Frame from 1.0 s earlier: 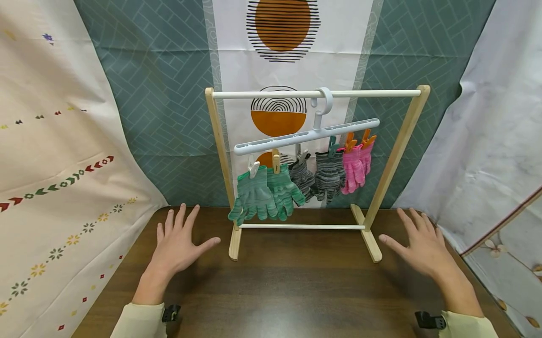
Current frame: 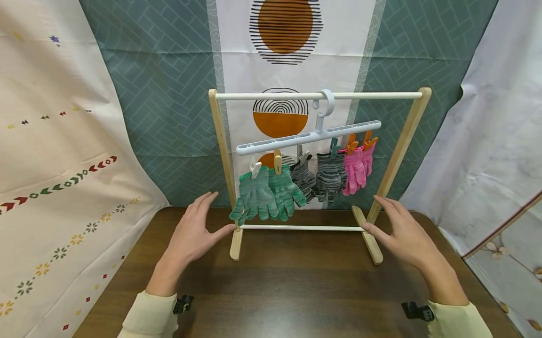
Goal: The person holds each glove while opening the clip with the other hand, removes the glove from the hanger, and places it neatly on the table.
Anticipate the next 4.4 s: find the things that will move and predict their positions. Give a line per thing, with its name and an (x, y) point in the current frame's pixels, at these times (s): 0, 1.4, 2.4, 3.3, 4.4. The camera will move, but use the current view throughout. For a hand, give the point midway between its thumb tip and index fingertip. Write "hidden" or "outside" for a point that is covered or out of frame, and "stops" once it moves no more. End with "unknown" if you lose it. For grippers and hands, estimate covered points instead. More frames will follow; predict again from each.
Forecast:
left hand: (223, 209) (247, 188) stops
right hand: (368, 210) (318, 192) (269, 178) (251, 163) (249, 161)

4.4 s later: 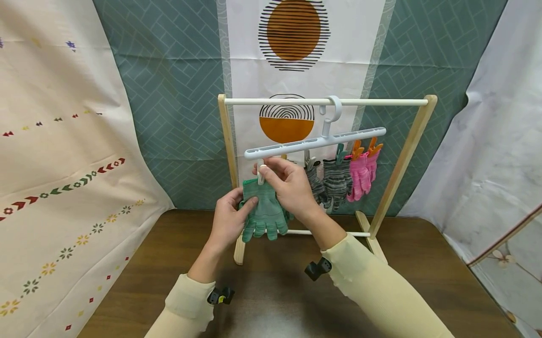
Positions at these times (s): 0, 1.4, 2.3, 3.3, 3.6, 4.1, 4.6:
green knit glove: (263, 208) (233, 210) (205, 212) (187, 227) (187, 232) (189, 238) (189, 239)
left hand: (255, 194) (223, 198) (191, 197) (178, 210) (177, 217) (178, 223) (177, 223)

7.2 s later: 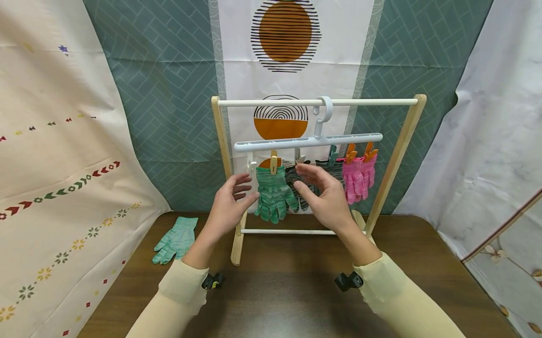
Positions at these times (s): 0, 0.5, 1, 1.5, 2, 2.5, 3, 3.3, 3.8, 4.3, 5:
green knit glove: (274, 194) (275, 194) (271, 199) (273, 207) (275, 209) (274, 210) (270, 213) (268, 215) (258, 220) (240, 222) (216, 225)
left hand: (251, 184) (266, 181) (267, 184) (269, 189) (271, 192) (269, 193) (267, 197) (264, 200) (254, 206) (236, 210) (209, 211)
right hand: (294, 175) (290, 174) (280, 167) (274, 160) (272, 160) (272, 163) (272, 164) (272, 162) (273, 160) stops

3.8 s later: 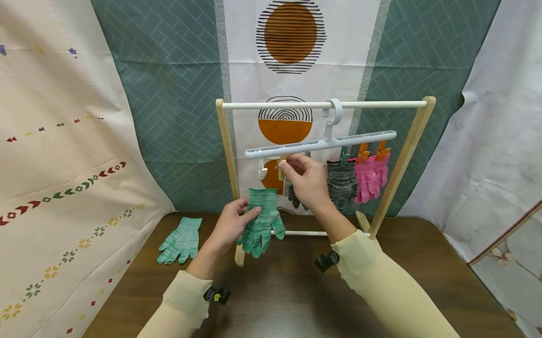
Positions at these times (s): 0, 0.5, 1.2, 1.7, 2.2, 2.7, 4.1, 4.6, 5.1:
green knit glove: (263, 221) (245, 223) (220, 226) (213, 227) (219, 228) (222, 231) (222, 237) stops
left hand: (258, 207) (240, 210) (213, 212) (206, 211) (211, 211) (214, 215) (213, 222) (212, 218) (228, 218)
right hand: (278, 161) (278, 160) (277, 159) (276, 158) (279, 159) (281, 162) (307, 184) (321, 185) (327, 182)

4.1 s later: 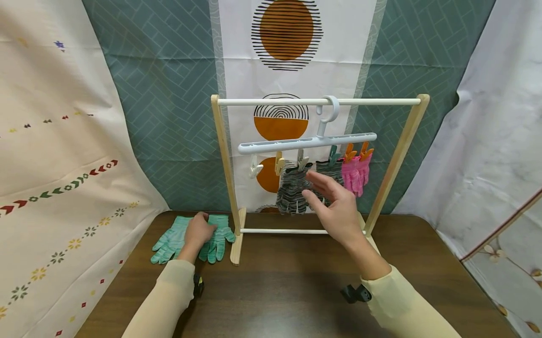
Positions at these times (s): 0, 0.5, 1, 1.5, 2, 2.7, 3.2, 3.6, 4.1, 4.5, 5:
gray and black striped glove: (293, 190) (293, 190) (293, 190) (293, 190) (293, 190) (306, 196) (303, 201) (302, 201) (299, 203) (298, 199) (299, 196)
pale blue hanger with clips: (310, 143) (310, 143) (310, 143) (310, 143) (310, 143) (310, 143) (310, 144) (310, 144) (311, 145) (314, 144) (322, 145)
left hand: (208, 221) (207, 217) (223, 217) (258, 207) (287, 192) (299, 188) (298, 192) (298, 191) (295, 190) (294, 187) (296, 185)
right hand: (304, 183) (318, 184) (324, 181) (326, 177) (326, 174) (316, 166) (306, 159) (301, 157) (294, 158) (289, 155) (294, 152)

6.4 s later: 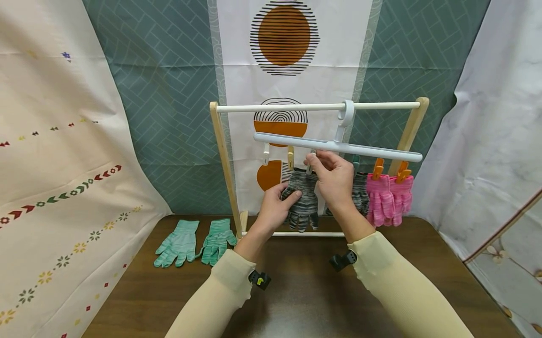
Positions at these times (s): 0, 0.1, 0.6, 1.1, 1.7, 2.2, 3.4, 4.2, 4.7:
gray and black striped glove: (302, 199) (302, 199) (301, 200) (299, 203) (296, 206) (290, 215) (262, 222) (243, 224) (227, 225)
left hand: (299, 190) (298, 190) (296, 192) (295, 194) (292, 198) (287, 205) (259, 213) (234, 213) (219, 215)
right hand: (307, 153) (307, 153) (306, 153) (307, 153) (307, 153) (308, 153) (308, 154) (313, 158) (315, 166)

